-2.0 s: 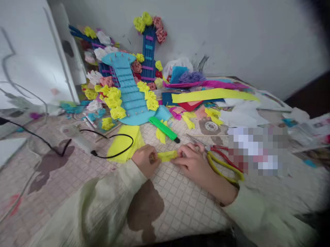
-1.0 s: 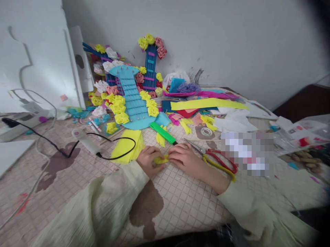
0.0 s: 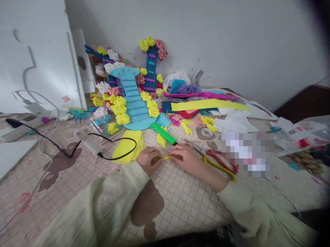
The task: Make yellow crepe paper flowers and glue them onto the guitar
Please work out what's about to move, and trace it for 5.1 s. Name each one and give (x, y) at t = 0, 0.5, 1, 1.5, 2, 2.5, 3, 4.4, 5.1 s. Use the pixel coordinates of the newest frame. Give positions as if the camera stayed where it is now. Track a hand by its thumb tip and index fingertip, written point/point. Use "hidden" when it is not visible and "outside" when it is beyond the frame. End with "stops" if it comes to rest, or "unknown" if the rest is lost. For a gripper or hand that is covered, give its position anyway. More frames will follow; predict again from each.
folded yellow crepe paper strip: (165, 158) (163, 160) (160, 152) (160, 148) (162, 158) (158, 154) (154, 156) (156, 150) (158, 154)
folded yellow crepe paper strip: hidden hidden hidden hidden hidden (161, 139) (159, 143) (163, 150) (161, 152)
left hand: (163, 159)/(163, 159) (164, 163)/(166, 157) (162, 153)/(163, 158) (160, 151)/(164, 157) (164, 158)/(164, 154) (160, 155)/(159, 157) (158, 149)/(159, 154) (155, 151)/(156, 147) (155, 154)/(155, 144)
right hand: (170, 157)/(168, 158) (171, 160)/(171, 159) (168, 146)/(165, 144) (166, 143)/(165, 138) (165, 149)/(163, 144) (166, 144)/(165, 144) (164, 152)/(162, 156) (163, 147)/(163, 149) (161, 151)/(163, 154)

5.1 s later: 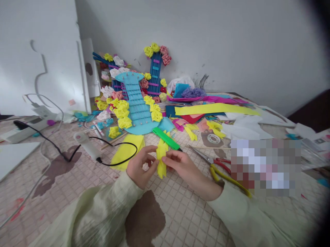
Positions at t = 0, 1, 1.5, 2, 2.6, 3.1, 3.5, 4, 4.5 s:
folded yellow crepe paper strip: (160, 162) (162, 163) (164, 160) (164, 164) (161, 161) (157, 156) (157, 155) (157, 156) (154, 160)
folded yellow crepe paper strip: hidden hidden hidden hidden (167, 141) (167, 141) (167, 140) (172, 142) (155, 151)
green lighter with black tip: (167, 139) (167, 139) (167, 139) (167, 139) (177, 133) (185, 133) (189, 137) stops
left hand: (157, 161)/(157, 150) (158, 161)/(162, 156) (162, 164)/(162, 159) (164, 167)/(162, 164) (160, 163)/(163, 160) (156, 156)/(158, 155) (154, 156)/(157, 154) (155, 155)/(158, 153) (156, 154)/(157, 155)
right hand: (162, 158)/(165, 162) (161, 161)/(165, 166) (164, 156)/(165, 161) (168, 150)/(168, 157) (184, 136)/(183, 133) (184, 139)/(186, 135) (165, 140)/(170, 143) (175, 141)/(173, 145) (159, 146)/(159, 157)

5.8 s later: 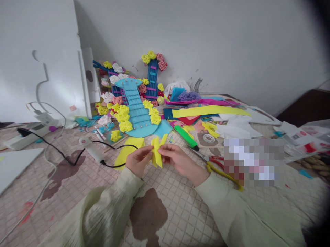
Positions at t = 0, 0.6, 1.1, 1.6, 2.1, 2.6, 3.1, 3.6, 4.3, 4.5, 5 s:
folded yellow crepe paper strip: (155, 155) (157, 154) (156, 154) (156, 150) (163, 160) (163, 160) (167, 160) (169, 158) (170, 158) (167, 159) (166, 159)
folded yellow crepe paper strip: (163, 141) (163, 141) (163, 141) (163, 141) (163, 141) (163, 141) (163, 141) (163, 143) (166, 162) hidden hidden
left hand: (154, 154)/(153, 148) (155, 152)/(151, 145) (155, 152)/(155, 149) (156, 156)/(154, 149) (158, 163)/(162, 158) (157, 164)/(161, 160) (163, 143)/(160, 146) (158, 146)/(158, 148) (166, 161)/(165, 160) (166, 166)/(165, 159) (163, 163)/(166, 159)
right hand: (158, 152)/(158, 152) (156, 153)/(157, 154) (157, 153)/(159, 155) (159, 152)/(159, 148) (167, 161)/(163, 159) (167, 161)/(164, 161) (173, 159)/(173, 161) (175, 158)/(174, 159) (171, 159)/(170, 159) (171, 160)/(170, 159) (171, 158)/(167, 156)

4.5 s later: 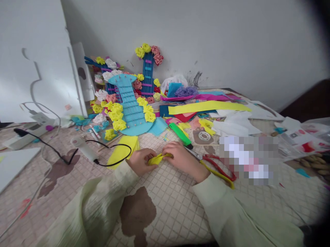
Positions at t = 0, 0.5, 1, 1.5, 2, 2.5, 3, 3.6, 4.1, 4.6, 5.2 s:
folded yellow crepe paper strip: (159, 158) (158, 158) (158, 157) (158, 157) (157, 157) (156, 158) (157, 160) (153, 154) (156, 155) (157, 156) (157, 165)
small white spool of wire: (204, 137) (204, 137) (204, 137) (204, 137) (204, 137) (204, 137) (204, 137) (204, 136) (200, 135) (198, 133) (154, 154)
left hand: (157, 166)/(157, 158) (154, 162)/(158, 158) (153, 162)/(158, 155) (153, 162)/(156, 157) (151, 161)/(153, 155) (155, 162)/(157, 153) (155, 162)/(155, 161) (152, 155)/(151, 156) (154, 159)/(152, 158) (154, 160)/(153, 159) (151, 166)/(153, 164)
right hand: (163, 159)/(162, 158) (163, 157)/(159, 155) (164, 157)/(158, 152) (164, 158)/(162, 154) (164, 158)/(162, 156) (163, 159)/(162, 157) (159, 161)/(159, 162) (202, 136)/(203, 137) (200, 135)/(199, 136) (197, 135)/(197, 135) (159, 144)/(157, 147)

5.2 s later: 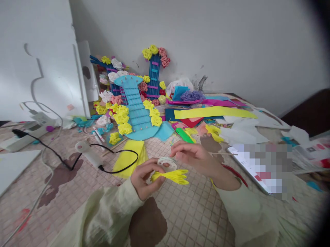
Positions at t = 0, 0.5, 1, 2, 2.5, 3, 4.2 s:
folded yellow crepe paper strip: (170, 176) (173, 175) (172, 173) (164, 167) (160, 155) (166, 149) (177, 153)
small white spool of wire: (167, 164) (172, 163) (170, 163) (173, 161) (175, 165) (180, 170) (185, 170)
left hand: (164, 177)/(166, 176) (169, 178)/(169, 177) (168, 177)/(167, 175) (164, 169)/(164, 169) (162, 156)/(158, 156) (167, 150)/(164, 152) (177, 156)/(175, 154)
right hand: (175, 155)/(171, 158) (178, 158)/(178, 161) (177, 161)/(174, 160) (181, 154)/(180, 156) (175, 159)/(176, 159) (176, 159)/(186, 154) (179, 158)/(191, 150)

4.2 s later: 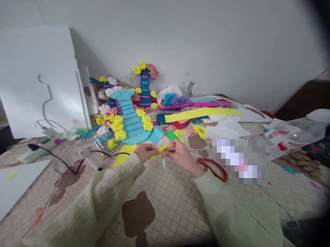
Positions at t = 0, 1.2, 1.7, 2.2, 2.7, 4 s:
right hand: (161, 154)/(172, 147) (161, 153)/(171, 148) (162, 153)/(172, 148) (162, 153)/(172, 148) (162, 153)/(172, 148) (164, 146)/(162, 146)

